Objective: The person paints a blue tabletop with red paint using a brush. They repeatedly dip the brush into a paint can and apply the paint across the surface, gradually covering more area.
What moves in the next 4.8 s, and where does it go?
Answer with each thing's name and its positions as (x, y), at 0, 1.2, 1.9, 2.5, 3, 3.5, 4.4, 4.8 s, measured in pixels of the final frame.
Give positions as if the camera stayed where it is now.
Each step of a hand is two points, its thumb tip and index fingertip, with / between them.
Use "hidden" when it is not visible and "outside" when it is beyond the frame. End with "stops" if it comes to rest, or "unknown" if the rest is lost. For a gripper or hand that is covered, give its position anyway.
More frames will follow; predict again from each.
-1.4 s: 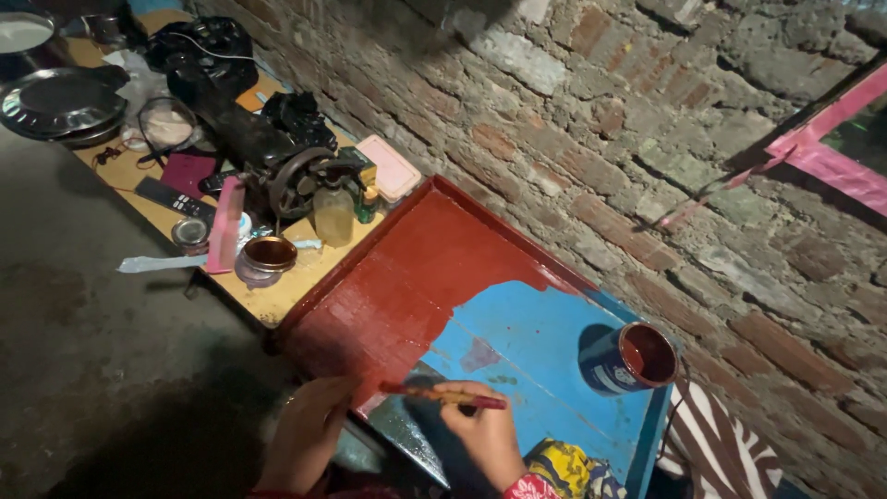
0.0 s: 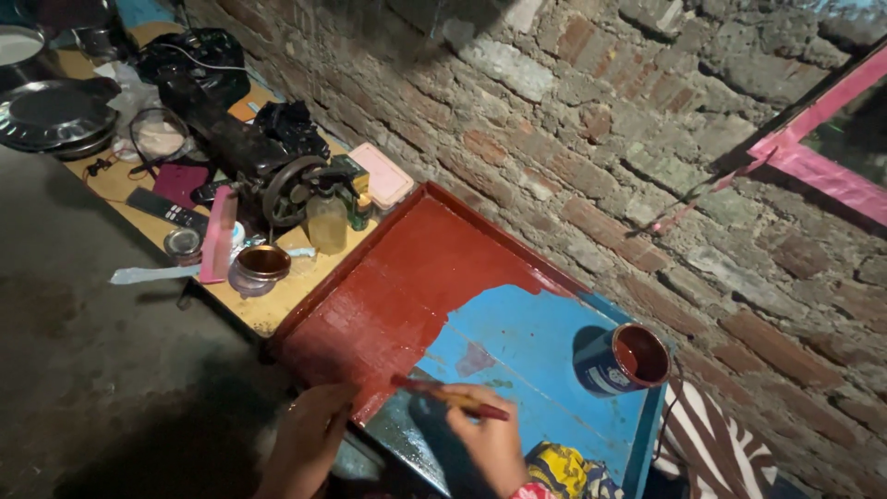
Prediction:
wooden paintbrush with red tip: (450, 396) (696, 393) (669, 381) (698, 404) (708, 418) (718, 397) (536, 305) (525, 313)
left hand: (346, 409)/(350, 390) (379, 406)/(383, 385) (402, 434)/(411, 409) (400, 435)/(404, 410) (402, 423)/(410, 401) (392, 417)/(399, 391) (352, 411)/(357, 395) (350, 406)/(353, 384)
right hand: (451, 410)/(446, 391) (684, 397)/(689, 382) (664, 388)/(668, 370) (690, 409)/(696, 396) (704, 431)/(706, 415) (750, 424)/(745, 407) (537, 312)/(537, 302) (527, 322)/(525, 311)

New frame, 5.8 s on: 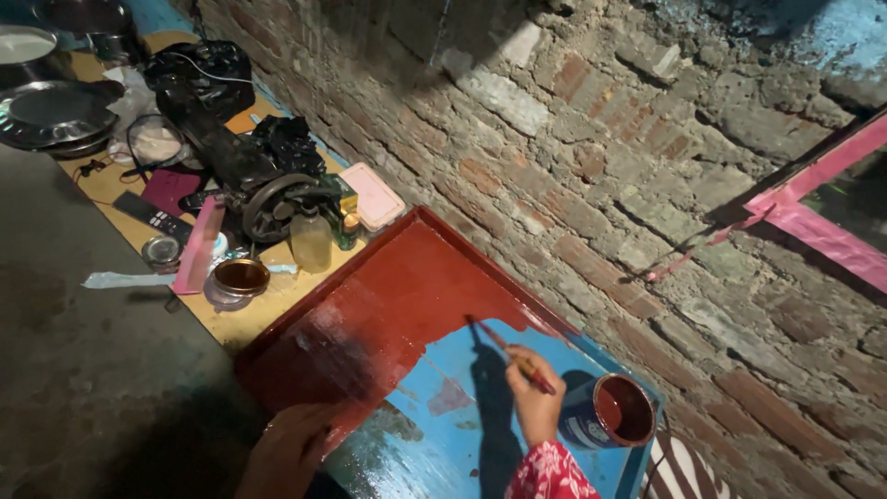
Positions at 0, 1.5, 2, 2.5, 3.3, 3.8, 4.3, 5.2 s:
wooden paintbrush with red tip: (511, 353) (465, 382) (465, 372) (429, 417) (436, 400) (434, 400) (444, 379) (668, 448)
left hand: (322, 435)/(329, 411) (323, 436)/(332, 419) (323, 438)/(331, 416) (320, 440)/(326, 422) (321, 445)/(325, 424) (319, 448)/(327, 422) (312, 450)/(322, 427) (346, 455)/(358, 429)
right hand: (512, 365)/(511, 352) (464, 392)/(460, 380) (465, 383)/(462, 370) (430, 430)/(424, 416) (440, 409)/(441, 399) (436, 410)/(434, 399) (447, 387)/(448, 378) (664, 442)/(682, 453)

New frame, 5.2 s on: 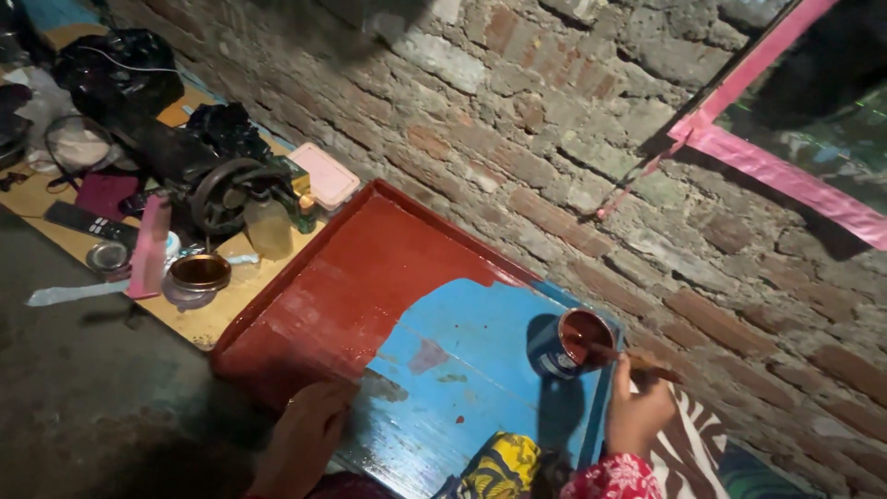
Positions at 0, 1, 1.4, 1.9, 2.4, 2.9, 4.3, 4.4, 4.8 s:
wooden paintbrush with red tip: (628, 360) (622, 383) (629, 393) (625, 402) (614, 412) (434, 395) (411, 391) (412, 391) (400, 412)
left hand: (339, 415)/(347, 390) (352, 419)/(361, 395) (346, 415)/(361, 393) (325, 407)/(341, 387) (316, 401)/(332, 381) (302, 394)/(318, 377) (290, 398)/(309, 381) stops
right hand: (624, 356)/(640, 363) (620, 380)/(630, 379) (628, 393)/(637, 395) (628, 400)/(636, 407) (622, 412)/(623, 408) (445, 402)/(444, 392) (406, 397)/(407, 384) (406, 398)/(409, 385) (409, 419)/(402, 410)

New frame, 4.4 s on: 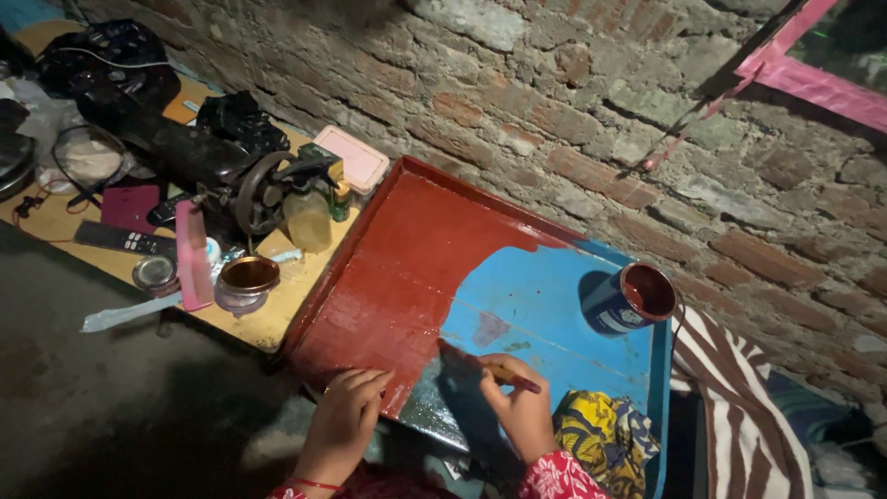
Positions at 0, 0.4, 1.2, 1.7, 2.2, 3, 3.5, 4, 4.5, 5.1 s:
wooden paintbrush with red tip: (489, 367) (479, 389) (475, 369) (471, 377) (456, 387) (470, 365) (487, 352) (487, 344) (482, 349) (476, 392)
left hand: (373, 394)/(386, 372) (375, 394)/(386, 372) (381, 409)/(391, 389) (384, 410)/(390, 390) (387, 411)/(394, 387) (390, 411)/(400, 385) (393, 409)/(397, 395) (395, 410)/(395, 406) (388, 407)/(392, 390) (390, 408)/(396, 396)
right hand: (485, 375)/(484, 363) (489, 394)/(480, 386) (485, 373)/(478, 365) (479, 379)/(473, 373) (463, 394)/(455, 385) (477, 369)/(472, 361) (491, 355)/(487, 345) (488, 350)/(484, 341) (485, 366)/(483, 351) (480, 409)/(471, 392)

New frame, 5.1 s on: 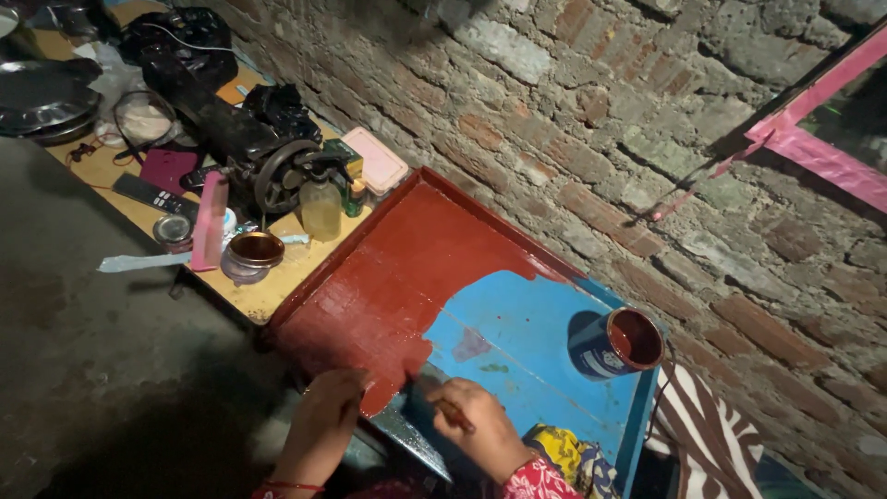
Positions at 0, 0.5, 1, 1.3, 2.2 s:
wooden paintbrush with red tip: (441, 402) (461, 371) (458, 367) (459, 367) (472, 344)
right hand: (441, 420)/(435, 401) (459, 385)/(454, 366) (460, 387)/(451, 365) (459, 381)/(451, 360) (472, 358)/(466, 337)

